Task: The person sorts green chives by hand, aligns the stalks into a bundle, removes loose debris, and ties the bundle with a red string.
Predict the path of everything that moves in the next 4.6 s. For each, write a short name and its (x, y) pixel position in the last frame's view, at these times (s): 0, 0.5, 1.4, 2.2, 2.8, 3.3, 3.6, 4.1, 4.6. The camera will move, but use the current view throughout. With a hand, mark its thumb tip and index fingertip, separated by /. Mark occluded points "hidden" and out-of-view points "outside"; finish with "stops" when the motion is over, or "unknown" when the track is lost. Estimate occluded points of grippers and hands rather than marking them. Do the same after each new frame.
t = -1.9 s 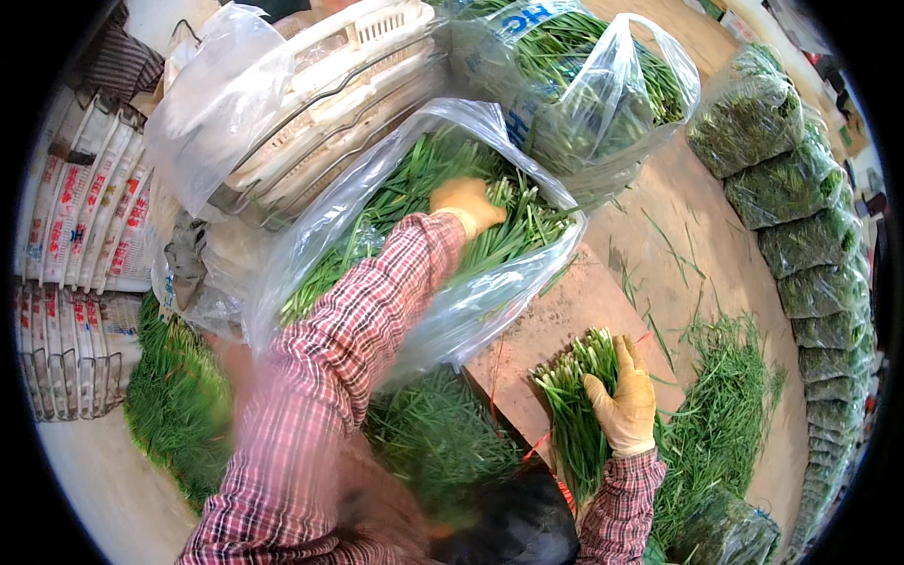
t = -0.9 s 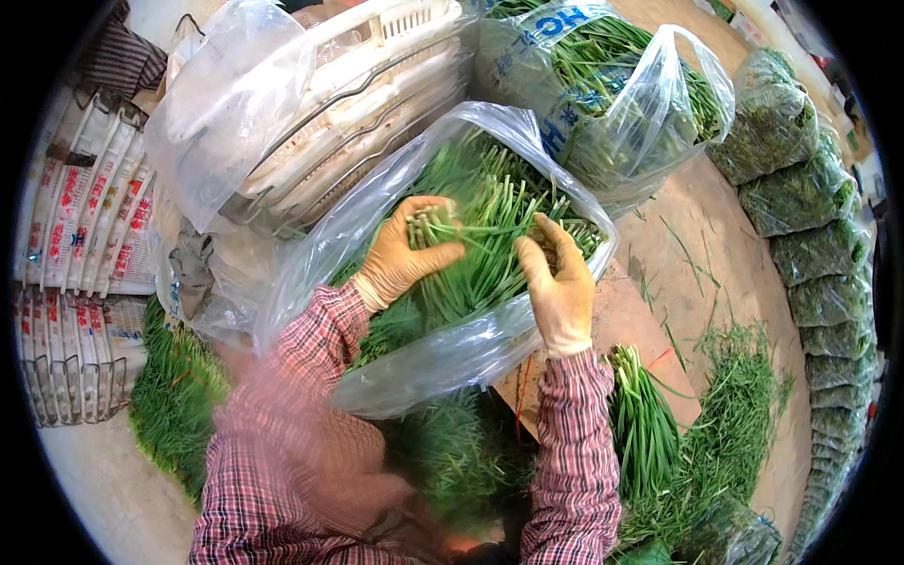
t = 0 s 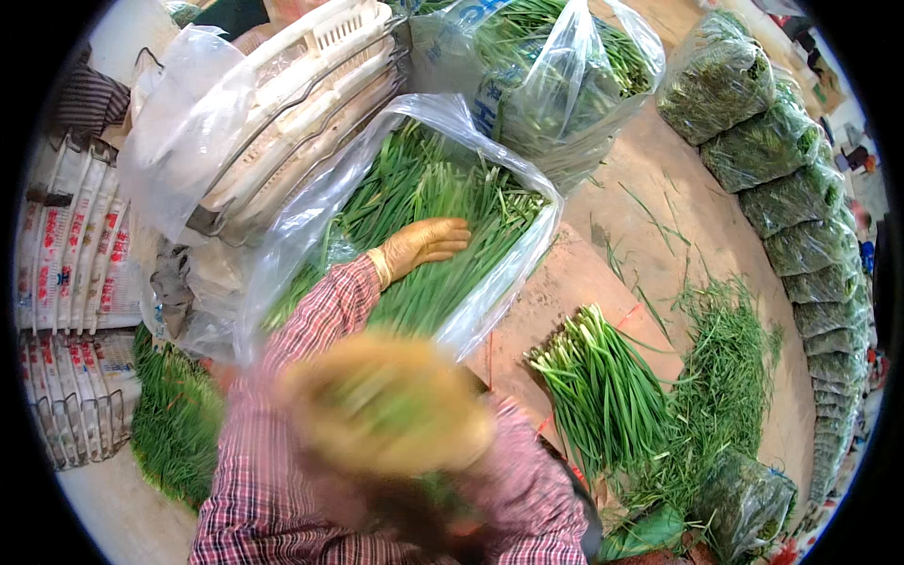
handful of green chives: (395, 395) (465, 397) (398, 547) (395, 426) (379, 470) (420, 527) (413, 536) (403, 522) (391, 527)
left hand: (445, 219)/(461, 225) (445, 483)/(479, 358) (406, 551)/(453, 500) (368, 429)/(402, 422) (390, 506)/(416, 484) (400, 562)/(429, 554) outside (389, 564)/(409, 554) (378, 558)/(400, 560)
right hand: (335, 426)/(307, 372) (390, 395)/(403, 297) (450, 500)/(427, 416) (396, 451)/(404, 435) (408, 528)/(403, 498) (491, 501)/(475, 471) (623, 478)/(590, 470) (447, 533)/(447, 511) (567, 531)/(553, 523)

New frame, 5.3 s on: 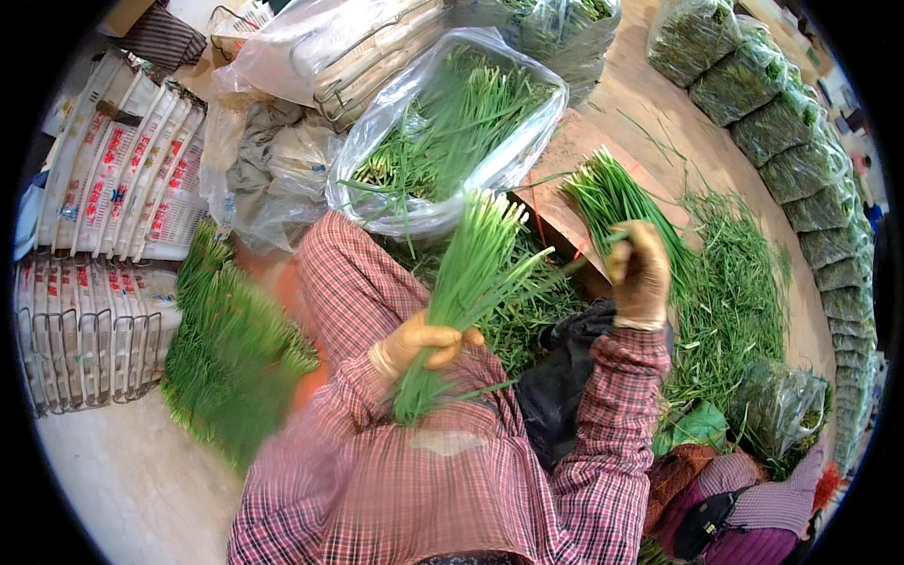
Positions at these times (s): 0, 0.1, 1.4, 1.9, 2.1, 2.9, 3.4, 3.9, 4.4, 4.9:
handful of green chives: (460, 290) (455, 289) (475, 292) (473, 292) (472, 293) (457, 266) (516, 272) (512, 278) (509, 282) (503, 287)
left hand: (456, 331)/(477, 332) (455, 331)/(474, 331) (466, 350)/(479, 347) (453, 355)/(482, 317) (453, 356)/(480, 321) (463, 317)/(471, 302) (465, 310)/(460, 268) (482, 217)/(476, 205) (491, 232)/(488, 221) (499, 242)/(500, 195)
right hand: (631, 226)/(616, 232) (632, 235)/(615, 249) (540, 209)/(533, 200) (543, 245)/(545, 241) (566, 231)/(565, 231) (517, 288)/(522, 264) (494, 278)/(488, 257) (485, 305)/(475, 281) (486, 311)/(477, 288) (477, 320)/(474, 298)

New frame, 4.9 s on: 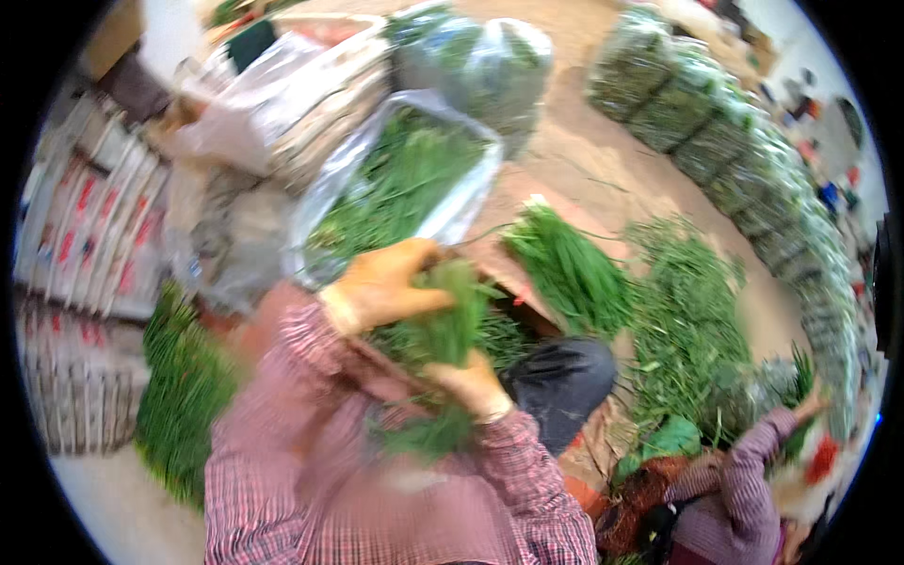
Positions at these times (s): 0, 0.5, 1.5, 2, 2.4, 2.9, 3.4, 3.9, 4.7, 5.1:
handful of green chives: (452, 339) (447, 354) (464, 349) (446, 363) (428, 364) (451, 337) (413, 338) (431, 358) (441, 363) (446, 365)
left hand: (441, 301)/(440, 257) (419, 297)/(421, 289) (443, 339)/(451, 298) (439, 339)/(467, 306) (405, 290)/(417, 273) (352, 265)/(386, 256) (427, 326)/(435, 295) (432, 352)/(459, 333) (450, 355)/(465, 331) (458, 357)/(473, 338)
right hand: (430, 371)/(427, 352) (423, 387)/(419, 368) (447, 373)/(438, 360) (444, 381)/(420, 389) (408, 383)/(398, 374) (439, 360)/(443, 341) (434, 374)/(448, 345) (453, 329)/(463, 298) (468, 319)/(470, 318) (486, 305)/(488, 307)

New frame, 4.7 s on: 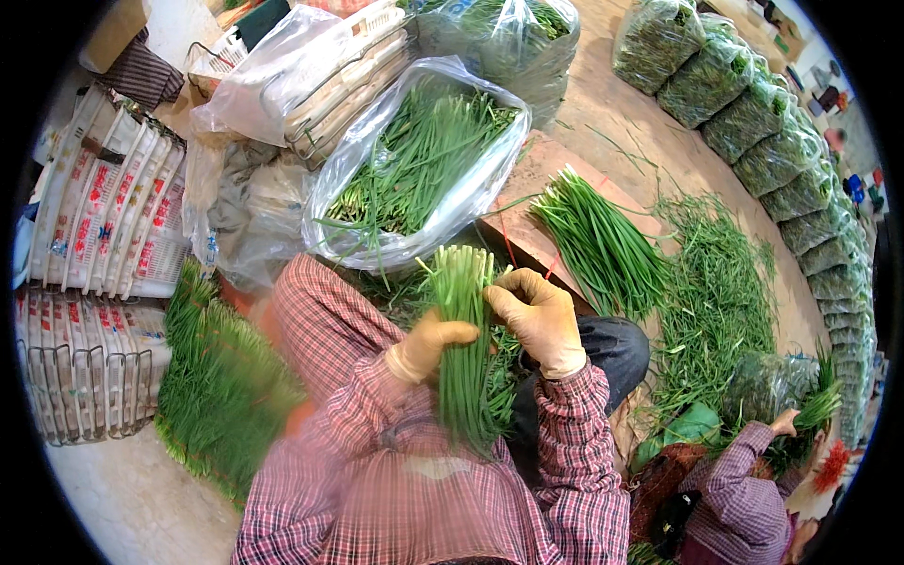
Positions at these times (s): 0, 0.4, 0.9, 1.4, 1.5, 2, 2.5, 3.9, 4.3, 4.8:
handful of green chives: (463, 339) (469, 341) (463, 341) (466, 340) (464, 339) (474, 349) (478, 348) (480, 350) (485, 355) (496, 357)
left hand: (473, 331)/(489, 305) (482, 333)/(498, 313) (467, 328)/(495, 315) (480, 335)/(505, 327) (477, 335)/(504, 328) (485, 347)/(510, 337) (483, 342)/(519, 324) (480, 331)/(520, 332) (486, 349)/(528, 349) (498, 315)/(508, 305)
right hand: (493, 293)/(496, 292) (513, 278)/(515, 281) (546, 261)/(556, 250) (509, 281)/(509, 266) (515, 271)/(511, 263) (496, 283)/(494, 258) (541, 251)/(505, 254) (504, 293)/(491, 252) (494, 294)/(480, 263) (496, 279)/(488, 267)

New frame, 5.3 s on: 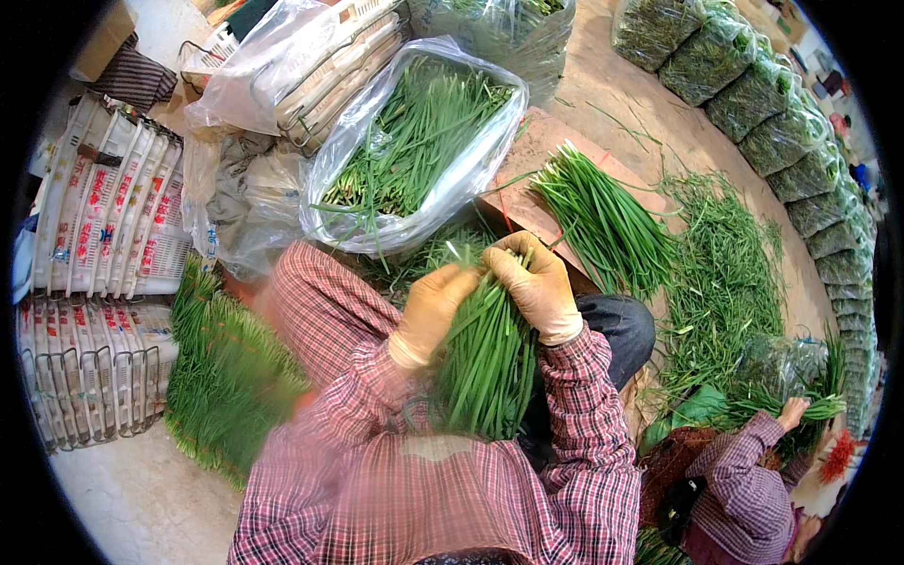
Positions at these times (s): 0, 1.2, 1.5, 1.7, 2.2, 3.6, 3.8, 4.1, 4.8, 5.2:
handful of green chives: (489, 339) (480, 345) (480, 334) (475, 334) (477, 329) (476, 330) (478, 330) (460, 311) (474, 323) (475, 323)
left hand: (472, 274)/(485, 272) (505, 334)/(518, 324) (502, 328)/(520, 305) (496, 322)/(512, 294) (476, 301)/(509, 281) (489, 298)/(499, 271) (490, 294)/(501, 269) (474, 280)/(489, 253) (488, 296)/(499, 265) (493, 297)/(499, 269)
right hand: (491, 256)/(493, 256) (477, 261)/(471, 246) (529, 200)/(529, 187) (532, 228)/(525, 213) (554, 232)/(544, 225) (511, 262)/(513, 261) (522, 260)/(520, 258) (537, 266)/(534, 260) (494, 261)/(493, 218) (506, 256)/(518, 209)

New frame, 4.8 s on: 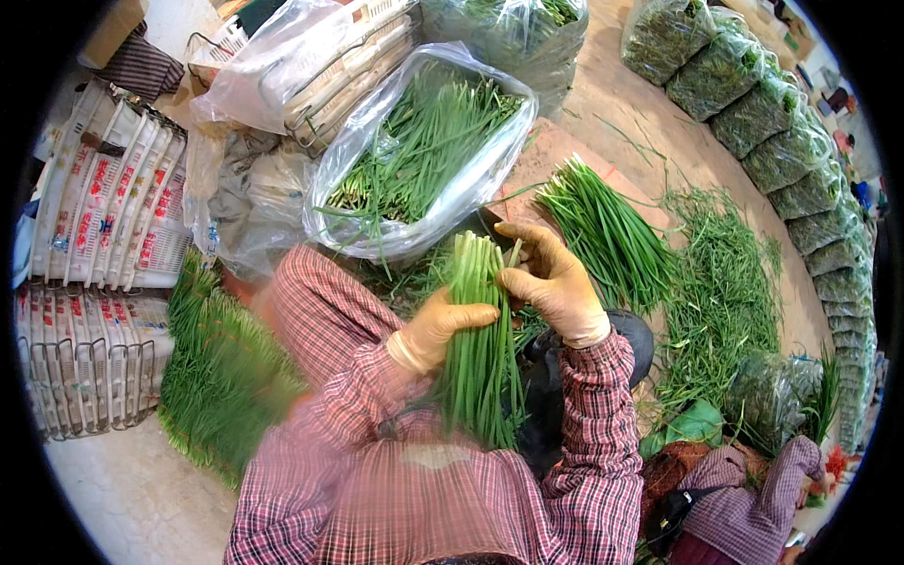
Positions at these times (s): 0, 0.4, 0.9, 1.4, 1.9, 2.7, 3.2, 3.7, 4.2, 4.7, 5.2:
handful of green chives: (479, 336) (480, 336) (484, 340) (473, 326) (457, 283) (547, 231) (566, 219) (582, 233) (569, 233) (566, 217) (573, 220)
large bunch of cleaned chives: (607, 230) (607, 230) (607, 230) (607, 230) (607, 230) (607, 230) (607, 230) (605, 241) (578, 240) (576, 230) (581, 237)
left hand: (495, 311)/(506, 279) (499, 311)/(506, 283) (505, 327)/(516, 294) (484, 295)/(495, 266) (458, 236)/(468, 217) (555, 225)/(552, 211) (575, 225)/(573, 255) (571, 212)/(569, 243) (562, 219)/(562, 254) (566, 220)/(563, 240) (535, 299)/(531, 302)
right hand: (503, 276)/(503, 232) (515, 272)/(529, 225) (509, 302)/(515, 296) (536, 323)/(532, 312) (491, 273)/(503, 234) (558, 271)/(574, 220) (587, 248)/(586, 215) (640, 198)/(641, 191) (589, 203)/(594, 197) (569, 236)/(600, 194) (575, 233)/(600, 192)

